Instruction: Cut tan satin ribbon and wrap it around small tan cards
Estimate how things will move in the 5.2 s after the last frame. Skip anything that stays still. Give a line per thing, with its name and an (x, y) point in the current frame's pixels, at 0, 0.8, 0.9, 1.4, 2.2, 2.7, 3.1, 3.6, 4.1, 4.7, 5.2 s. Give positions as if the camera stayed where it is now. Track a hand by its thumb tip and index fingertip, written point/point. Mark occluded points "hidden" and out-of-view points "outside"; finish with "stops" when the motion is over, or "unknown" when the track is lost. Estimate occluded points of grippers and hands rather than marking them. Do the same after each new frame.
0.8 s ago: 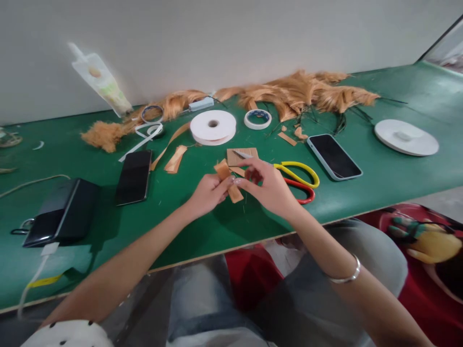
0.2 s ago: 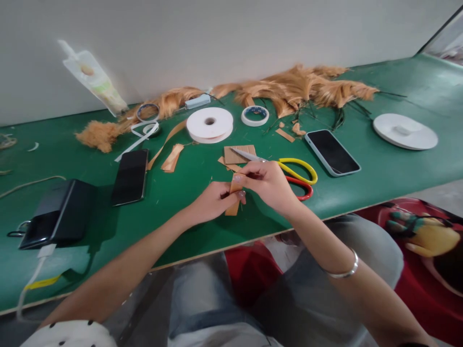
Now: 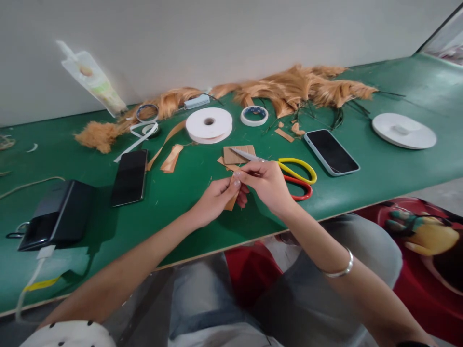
small card with tan satin ribbon: (233, 191) (232, 177) (233, 175) (233, 174) (218, 164) (204, 157) (196, 151) (193, 148) (189, 147) (199, 153) (200, 156)
scissors with red and yellow handles: (277, 170) (277, 170) (277, 170) (277, 170) (275, 168) (270, 171) (254, 192) (253, 200) stops
left hand: (244, 180)/(245, 194) (240, 168)/(238, 189) (239, 168)/(237, 189) (240, 169)/(234, 188) (220, 157)/(222, 176) (206, 149)/(211, 164) (196, 147)/(203, 159) (196, 147)/(197, 162) (192, 145)/(195, 161) (203, 153)/(204, 169) (204, 158)/(203, 173)
right hand: (235, 171)/(235, 183) (233, 170)/(231, 178) (234, 170)/(231, 172) (238, 171)/(234, 173) (283, 178)/(269, 160) (263, 197)/(258, 162) (256, 234)/(243, 189) (282, 200)/(242, 208) (287, 204)/(239, 207) (279, 198)/(241, 206) (271, 192)/(235, 204)

